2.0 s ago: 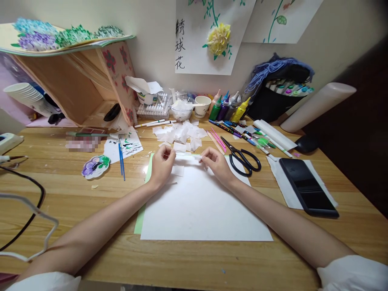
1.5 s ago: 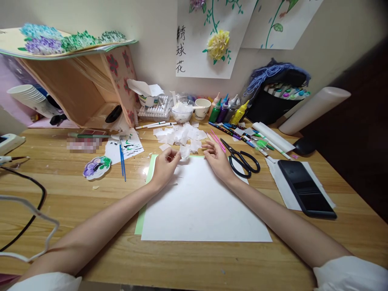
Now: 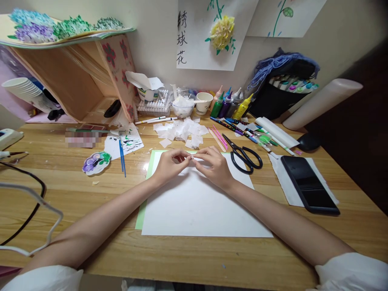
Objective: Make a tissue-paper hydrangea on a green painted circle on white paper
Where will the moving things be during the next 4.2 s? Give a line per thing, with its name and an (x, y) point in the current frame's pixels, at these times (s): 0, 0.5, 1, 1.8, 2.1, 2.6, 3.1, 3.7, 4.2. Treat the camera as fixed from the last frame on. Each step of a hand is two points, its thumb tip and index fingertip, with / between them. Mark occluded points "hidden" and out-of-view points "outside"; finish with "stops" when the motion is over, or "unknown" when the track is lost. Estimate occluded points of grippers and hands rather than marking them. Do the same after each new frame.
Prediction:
right hand: (195, 160)/(190, 158) (195, 160)/(193, 159) (198, 157)/(195, 159) (195, 157)/(194, 152) (196, 156)/(196, 151) (195, 160)/(194, 150) (194, 162)/(195, 161) stops

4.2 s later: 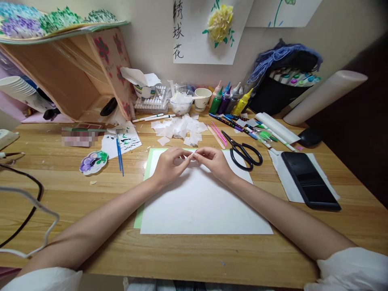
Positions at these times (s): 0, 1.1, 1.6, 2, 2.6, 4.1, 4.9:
white tissue paper square: hidden hidden hidden hidden hidden (177, 163) (190, 157)
left hand: (192, 157)/(194, 157) (190, 157)/(195, 156) (190, 156)/(195, 156) (190, 156)/(195, 157) (187, 151)/(188, 156) (169, 143)/(173, 136) (189, 157)/(190, 153)
right hand: (194, 155)/(192, 157) (191, 159)/(192, 157) (191, 160)/(192, 158) (192, 160)/(192, 158) (193, 157)/(198, 157) (184, 167)/(182, 169) (192, 157)/(190, 155)

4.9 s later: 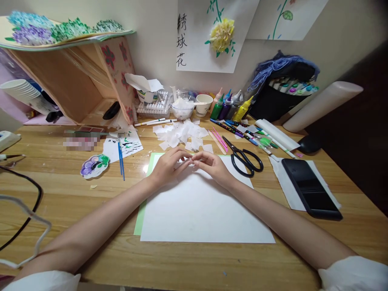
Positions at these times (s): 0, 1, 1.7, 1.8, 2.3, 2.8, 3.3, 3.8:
white tissue paper square: (192, 162) (191, 164) (190, 164) (190, 164) (191, 164) (191, 167) (192, 159) (189, 154)
left hand: (191, 162)/(192, 159) (190, 161)/(191, 164) (192, 160)/(189, 164) (192, 161)/(189, 165) (192, 162)/(189, 165) (192, 167)/(190, 168) (190, 162)/(187, 163) (186, 155)/(182, 157)
right hand: (194, 162)/(192, 160) (195, 160)/(198, 155) (192, 163)/(193, 162) (192, 163)/(193, 162) (192, 162)/(193, 163) (192, 164)/(192, 165) (197, 157)/(199, 160) (207, 147)/(208, 147)

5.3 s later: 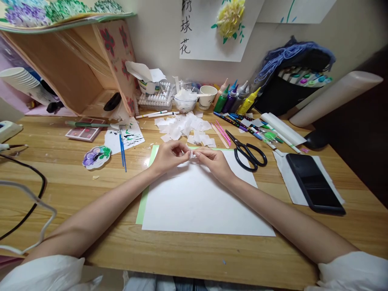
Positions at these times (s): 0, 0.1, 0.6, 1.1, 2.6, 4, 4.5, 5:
white tissue paper square: (192, 154) (192, 155) (193, 156) (196, 158) (196, 145) (195, 155) (195, 156) (195, 158)
left hand: (190, 154)/(188, 153) (190, 154)/(188, 154) (191, 156)/(189, 156) (195, 159)/(192, 161) (188, 147)/(186, 143) (192, 153)/(191, 154) stops
right hand: (195, 154)/(189, 153) (195, 154)/(189, 154) (193, 155)/(190, 155) (195, 156)/(191, 154) (202, 146)/(199, 148) (195, 154)/(192, 150) (195, 153)/(192, 152) (195, 153)/(196, 155)

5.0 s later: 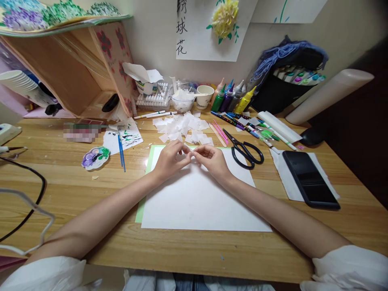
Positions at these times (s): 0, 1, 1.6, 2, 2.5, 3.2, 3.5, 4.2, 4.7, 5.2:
white tissue paper square: hidden (173, 173) (179, 162) (177, 150) (175, 140) (188, 149) (191, 154) stops
left hand: (191, 154)/(189, 156) (165, 142)/(165, 145) (173, 160)/(171, 161) (173, 146)/(170, 148) (172, 138)/(169, 141) (183, 144)/(181, 147) (188, 150)/(186, 152) (190, 156)/(190, 157) (191, 154)/(192, 160) (192, 153)/(193, 160)
right hand: (192, 152)/(193, 154) (209, 138)/(213, 136) (192, 163)/(186, 160) (188, 168)/(180, 162) (188, 165)/(184, 161) (194, 144)/(189, 149) (192, 154)/(195, 160) (194, 157)/(194, 162) (192, 156)/(193, 159) (193, 155)/(196, 158)

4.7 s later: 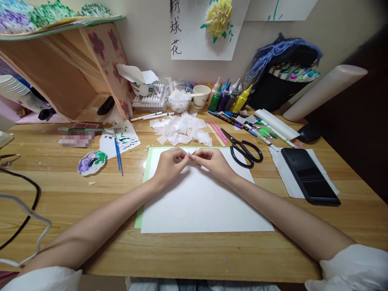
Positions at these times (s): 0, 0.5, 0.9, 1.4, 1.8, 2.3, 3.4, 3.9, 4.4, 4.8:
right hand: (191, 157)/(191, 160) (191, 156)/(195, 159) (194, 154)/(195, 151) (196, 153)/(196, 150) (197, 152)/(199, 151) (197, 152)/(195, 156) (195, 155)/(186, 149) (204, 143)/(202, 146) (195, 154)/(188, 149) (194, 155)/(187, 151)

